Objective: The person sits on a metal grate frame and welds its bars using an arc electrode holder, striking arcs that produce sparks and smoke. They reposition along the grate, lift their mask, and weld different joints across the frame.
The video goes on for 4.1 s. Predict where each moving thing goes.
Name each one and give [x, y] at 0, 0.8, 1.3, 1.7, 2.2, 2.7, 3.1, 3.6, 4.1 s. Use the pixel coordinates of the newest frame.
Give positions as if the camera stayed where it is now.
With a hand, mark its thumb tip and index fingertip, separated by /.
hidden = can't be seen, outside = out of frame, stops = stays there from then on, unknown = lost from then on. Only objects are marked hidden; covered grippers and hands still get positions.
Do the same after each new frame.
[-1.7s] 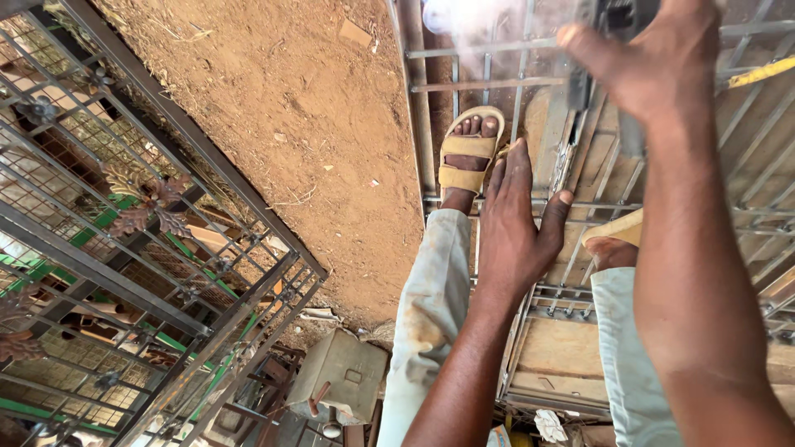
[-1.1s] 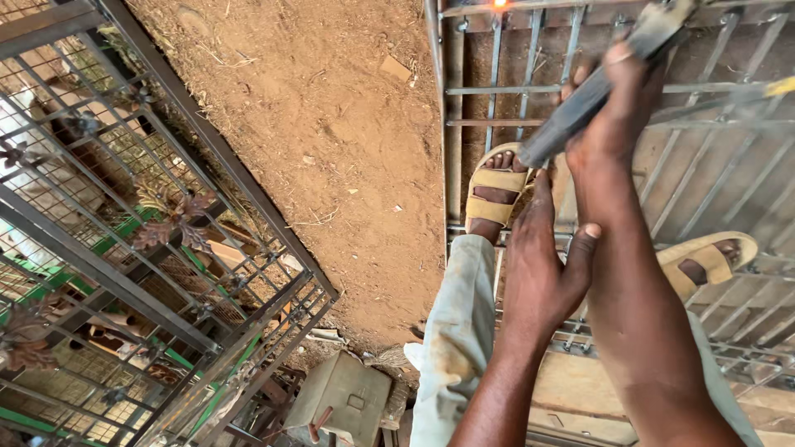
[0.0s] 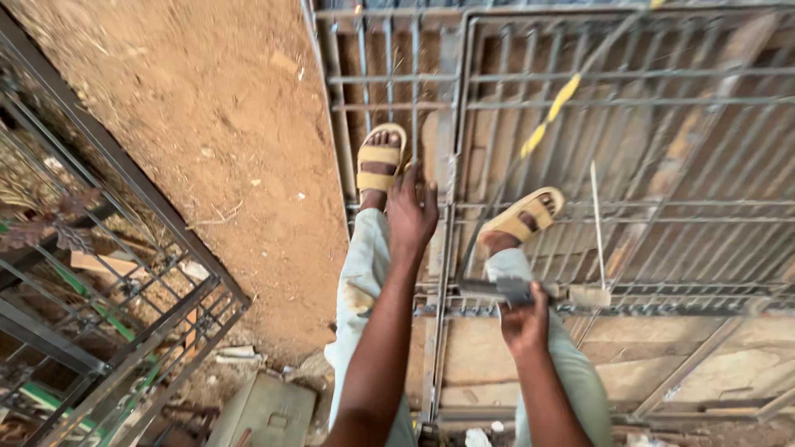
black welding electrode holder with rod and cable: [532, 293] outside outside outside outside outside outside outside [766, 391]
left hand: [433, 187]/[420, 166] [294, 322]/[273, 287] [339, 430]/[320, 375] [438, 435]/[406, 392] outside/[448, 437] [432, 409]/[424, 373] [252, 351]/[254, 311] [221, 325]/[229, 295] [185, 339]/[208, 313]
right hand: [540, 283]/[532, 277] outside outside outside [790, 425]/[788, 401] outside outside outside [718, 424]/[756, 395]

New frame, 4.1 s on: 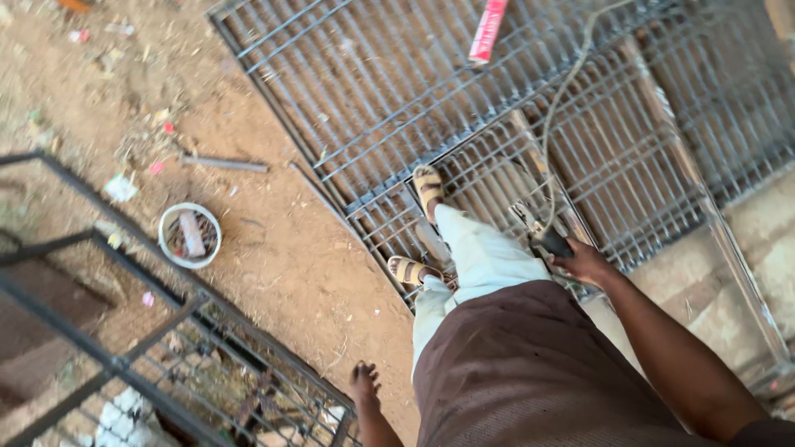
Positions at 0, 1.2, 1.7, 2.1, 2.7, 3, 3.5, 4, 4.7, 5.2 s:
black welding electrode holder with rod and cable: [548, 240] outside outside outside [278, 10] [270, 25] [275, 25] [274, 21] [262, 12] [266, 19]
left hand: [360, 351]/[363, 348] [376, 247]/[378, 250] [233, 107]/[231, 109] [241, 3]/outside [253, 7]/outside [252, 27]/[236, 8] [263, 23]/[246, 12] [264, 23]/[248, 12] [255, 22]/[237, 14] [250, 17]/[238, 13]
right hand: [543, 259]/[554, 244] [450, 2]/outside outside outside [265, 8]/[285, 12] [256, 24]/[276, 25] [264, 23]/[276, 26] [262, 18]/[275, 22] [247, 9]/[266, 13] [253, 17]/[266, 19]

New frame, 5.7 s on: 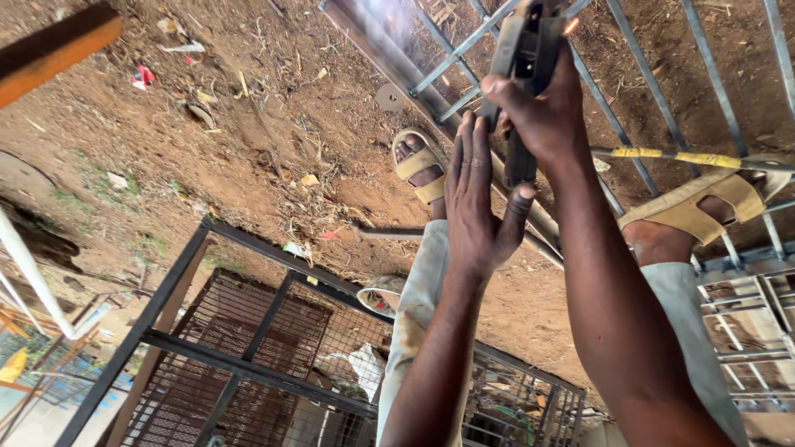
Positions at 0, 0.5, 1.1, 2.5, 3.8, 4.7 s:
black welding electrode holder with rod and cable: [528, 60] [515, 61] [553, 39] [552, 28] [547, 24] outside
left hand: [536, 182]/[475, 121] [526, 177]/[467, 121] [567, 187]/[510, 113] [561, 176]/[505, 110] [560, 154]/[492, 92] [611, 162]/[554, 75]
right hand: [492, 82]/[517, 42] [475, 90]/[510, 43] [531, 54]/[555, 11] [511, 53]/[549, 10] [500, 64]/[544, 14] outside

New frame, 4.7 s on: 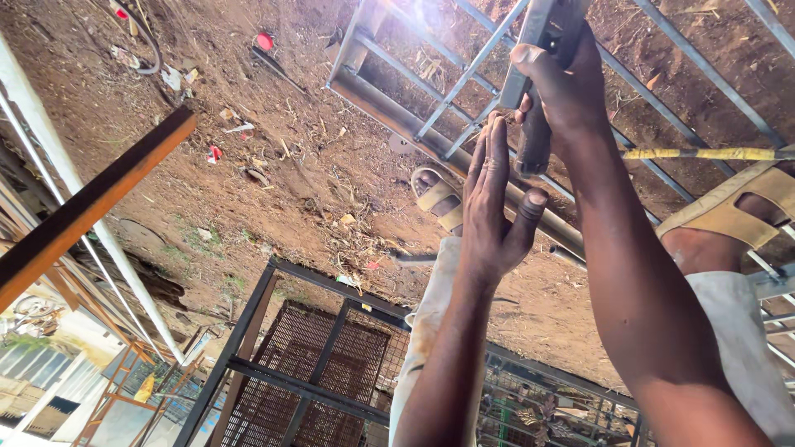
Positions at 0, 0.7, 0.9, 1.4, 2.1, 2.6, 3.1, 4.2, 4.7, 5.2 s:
black welding electrode holder with rod and cable: [547, 47] [535, 37] [536, 34] [578, 24] [610, 12] [607, 9] outside hidden hidden [527, 36]
left hand: [549, 188]/[494, 123] [546, 180]/[485, 118] [546, 178]/[484, 118] [562, 177]/[503, 107] [551, 174]/[499, 107] [552, 173]/[503, 107] [551, 174]/[505, 111] [541, 174]/[498, 111] [465, 213]/[440, 159] [451, 182]/[414, 119]
right hand: [521, 53]/[540, 23] [499, 62]/[531, 23] [499, 59]/[533, 24] [536, 38]/outside [591, 17]/outside outside outside unknown

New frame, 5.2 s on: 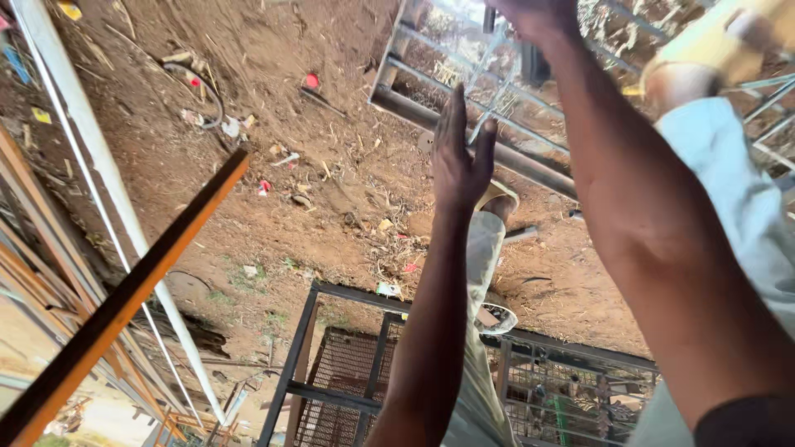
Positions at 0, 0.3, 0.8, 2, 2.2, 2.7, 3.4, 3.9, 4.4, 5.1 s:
black welding electrode holder with rod and cable: [522, 25] outside outside outside outside outside outside outside outside outside
left hand: [492, 123]/[459, 85] [551, 40]/outside outside outside outside outside outside outside outside outside

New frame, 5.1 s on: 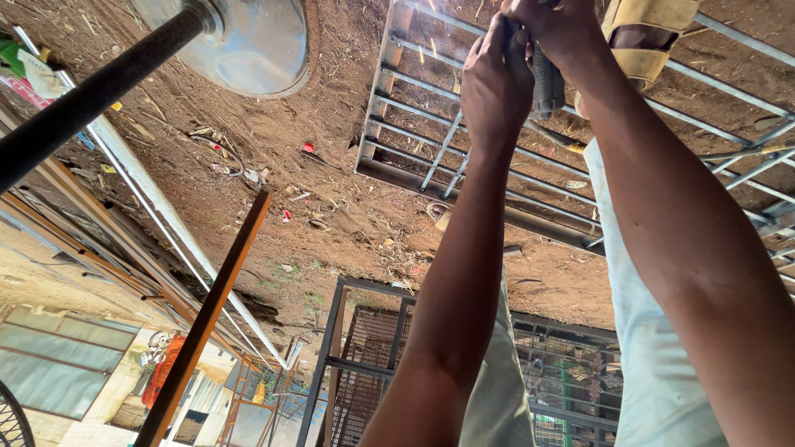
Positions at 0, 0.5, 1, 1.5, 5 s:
black welding electrode holder with rod and cable: [537, 27] [539, 27] [539, 23] [541, 21] [553, 13]
left hand: [516, 33]/[507, 16] [518, 31]/[511, 18] [518, 27]/[513, 21] [521, 24]/[518, 19] outside
right hand: [511, 6]/[512, 9] [512, 3]/[511, 9] [511, 3]/[514, 8] [512, 1]/[516, 4] outside

